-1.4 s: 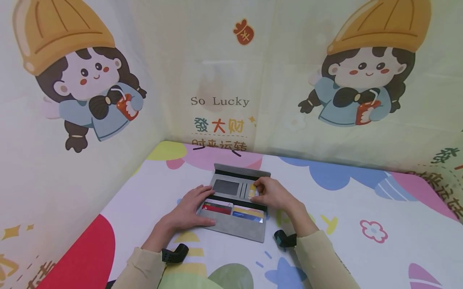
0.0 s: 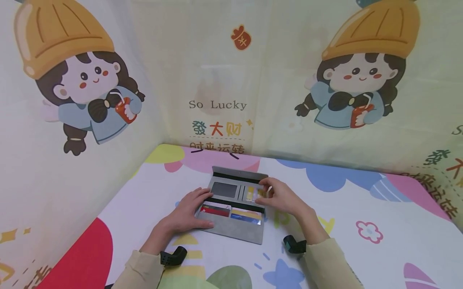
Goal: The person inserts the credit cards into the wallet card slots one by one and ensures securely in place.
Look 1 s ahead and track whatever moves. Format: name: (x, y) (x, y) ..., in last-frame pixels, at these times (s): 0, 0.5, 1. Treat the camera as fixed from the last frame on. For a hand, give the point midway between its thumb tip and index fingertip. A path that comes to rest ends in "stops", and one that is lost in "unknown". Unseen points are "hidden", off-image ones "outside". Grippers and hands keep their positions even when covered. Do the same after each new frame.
right hand: (258, 195) (269, 199) (282, 200)

